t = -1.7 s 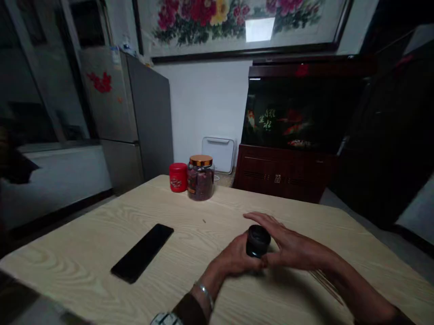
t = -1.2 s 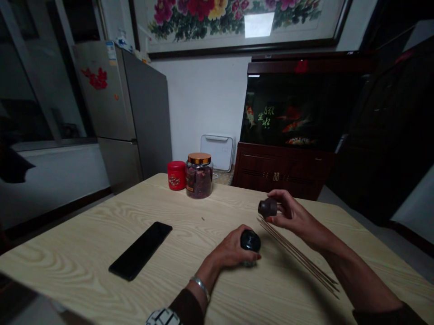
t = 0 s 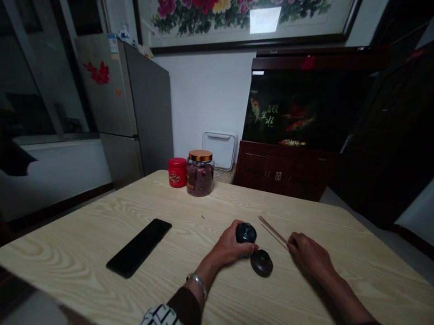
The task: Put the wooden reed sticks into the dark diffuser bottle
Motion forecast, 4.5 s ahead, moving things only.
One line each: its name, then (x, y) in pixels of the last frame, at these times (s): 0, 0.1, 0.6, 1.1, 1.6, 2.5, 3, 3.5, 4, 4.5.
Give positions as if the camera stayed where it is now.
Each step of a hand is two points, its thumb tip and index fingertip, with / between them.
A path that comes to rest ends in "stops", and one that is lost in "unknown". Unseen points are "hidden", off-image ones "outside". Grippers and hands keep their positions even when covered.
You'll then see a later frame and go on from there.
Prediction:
wooden reed stick: hidden hidden hidden (292, 199) (280, 188) (253, 197) stops
right hand: (292, 244)/(291, 248) (291, 242)/(291, 247) (289, 243)/(289, 246) (294, 208)/(294, 210) (277, 193)/(277, 195) (282, 233)/(283, 233) (283, 240)/(282, 240) (282, 240)/(280, 239) (282, 239)/(281, 239) (283, 225)/(284, 229)

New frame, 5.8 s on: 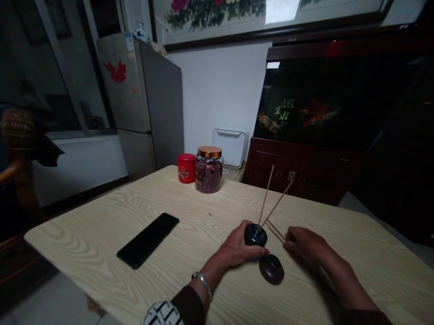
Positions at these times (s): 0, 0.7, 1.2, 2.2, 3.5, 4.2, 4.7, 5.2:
wooden reed stick: hidden (299, 239) (310, 195) (276, 198) stops
wooden reed stick: hidden hidden hidden (293, 249) (286, 197) (279, 200) stops
wooden reed stick: hidden hidden hidden hidden hidden (292, 252) (290, 252) (297, 242)
right hand: (290, 243)/(291, 242) (291, 231)/(295, 236) (309, 193)/(312, 193) (292, 248)/(290, 247) (283, 202)/(284, 201) (293, 249)/(292, 248) (292, 249)/(287, 248) (292, 237)/(293, 241)

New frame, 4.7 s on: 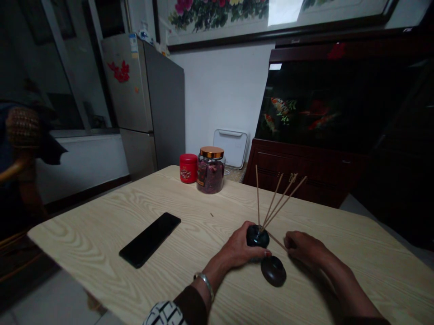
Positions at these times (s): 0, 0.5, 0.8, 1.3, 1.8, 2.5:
wooden reed stick: (292, 254) (298, 244) (320, 201) (299, 196) (281, 201) (281, 201)
wooden reed stick: hidden hidden (313, 276) (313, 276) (313, 276) (298, 253)
right hand: (294, 251)/(289, 250) (294, 239)/(295, 243) (322, 201)/(322, 200) (292, 202)/(296, 203) (275, 224)/(278, 229) (296, 247)/(295, 248)

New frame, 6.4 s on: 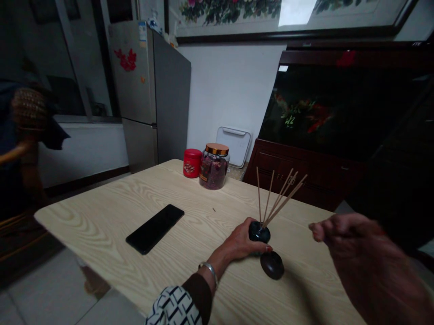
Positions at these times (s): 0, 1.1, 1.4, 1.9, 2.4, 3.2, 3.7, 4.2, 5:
dark glass diffuser bottle: (259, 235) (264, 212) (264, 208) (268, 208) (268, 208) (268, 208) (267, 207) (258, 220) (261, 222)
bunch of wooden reed sticks: hidden (279, 181) (278, 178) (281, 176) (281, 176) (281, 176) (279, 178) (273, 187) (299, 246)
left hand: (272, 252)/(261, 229) (259, 241)/(251, 214) (257, 240)/(252, 215) (259, 237)/(260, 215) (301, 195)/(287, 141) (276, 199)/(267, 164) (256, 224)/(256, 213) (268, 233)/(263, 213) (270, 236)/(261, 215)
right hand: (356, 233)/(338, 232) (264, 210)/(266, 204) (267, 209)/(272, 202) (292, 231)/(289, 215) outside/(424, 154) (404, 216)/(363, 172) (263, 202)/(267, 196) (258, 201)/(253, 204) (296, 249)/(299, 248)

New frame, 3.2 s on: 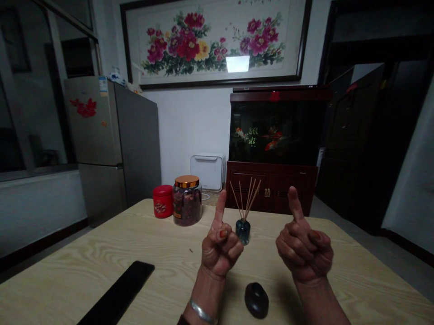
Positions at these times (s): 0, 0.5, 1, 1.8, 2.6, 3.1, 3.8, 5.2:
dark glass diffuser bottle: (243, 232) (242, 232) (234, 250) (237, 252) (236, 252) (235, 252) (235, 251) (236, 258)
dark round bottle cap: (256, 300) (256, 300) (256, 300) (256, 300) (238, 229) (240, 237) stops
bunch of wooden reed sticks: (246, 199) (247, 198) (240, 211) (277, 265) (287, 277) stops
left hand: (227, 232)/(222, 195) (234, 255)/(232, 242) (245, 263)/(239, 240) (247, 266)/(238, 243) (248, 267)/(238, 243) (247, 267)/(237, 241) (247, 266)/(237, 241) (243, 279)/(230, 247)
right hand: (311, 224)/(289, 190) (237, 228)/(242, 219) (227, 230)/(226, 234) (275, 271)/(279, 268) (237, 231)/(242, 223) (236, 241)/(234, 223) (242, 217)/(248, 206) (251, 252)/(253, 257)

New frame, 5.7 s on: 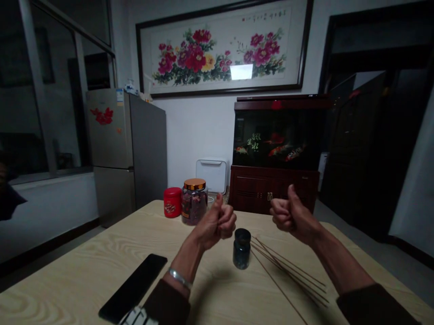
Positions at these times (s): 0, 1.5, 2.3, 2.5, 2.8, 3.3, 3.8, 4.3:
dark round bottle cap: (243, 237) (241, 236) (243, 237) (243, 237) (243, 237) (243, 236) (242, 224) (250, 285)
left hand: (221, 194)/(220, 222) (249, 257)/(241, 236) (249, 260)/(242, 242) stops
right hand: (288, 186)/(287, 214) (235, 238)/(243, 231) (239, 241)/(238, 232) (239, 247)/(232, 222) (241, 245)/(230, 225) (238, 245)/(234, 225) (245, 232)/(236, 217) (247, 292)/(254, 279)

